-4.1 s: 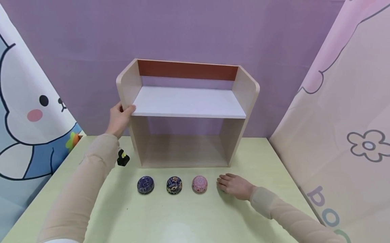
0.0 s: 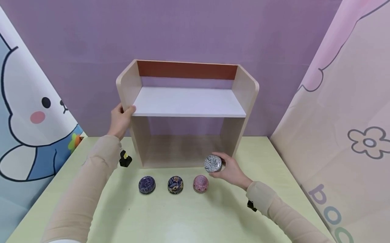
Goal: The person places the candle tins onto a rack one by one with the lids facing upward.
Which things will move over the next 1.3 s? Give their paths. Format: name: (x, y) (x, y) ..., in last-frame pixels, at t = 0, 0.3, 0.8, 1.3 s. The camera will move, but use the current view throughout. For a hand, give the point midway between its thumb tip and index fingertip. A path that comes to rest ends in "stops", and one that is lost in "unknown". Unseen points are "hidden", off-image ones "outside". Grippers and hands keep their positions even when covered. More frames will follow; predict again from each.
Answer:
black-and-white patterned candle tin: (213, 163) (211, 161) (209, 152) (203, 136)
right hand: (210, 164) (208, 162) (206, 152) (200, 136)

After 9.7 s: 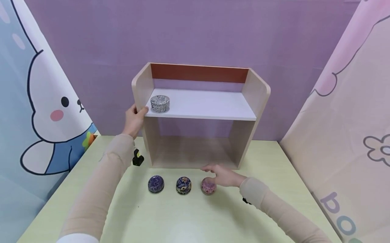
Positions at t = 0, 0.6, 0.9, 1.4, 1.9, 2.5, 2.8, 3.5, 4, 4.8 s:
pink patterned candle tin: (208, 186) (208, 186) (208, 186) hidden hidden hidden hidden (207, 172) (208, 166) (206, 166)
right hand: (202, 175) (206, 187) (205, 189) (202, 190) (203, 187) (204, 185) (204, 180) (205, 172) (203, 167) (202, 167)

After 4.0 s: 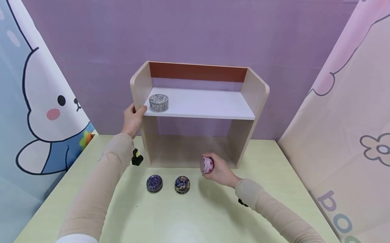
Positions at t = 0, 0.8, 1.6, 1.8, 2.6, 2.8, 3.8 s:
pink patterned candle tin: (207, 165) (205, 165) (203, 157) (202, 154) (198, 133) (196, 129) (191, 107)
right hand: (202, 166) (201, 166) (198, 158) (198, 155) (194, 132) (192, 129) (187, 105)

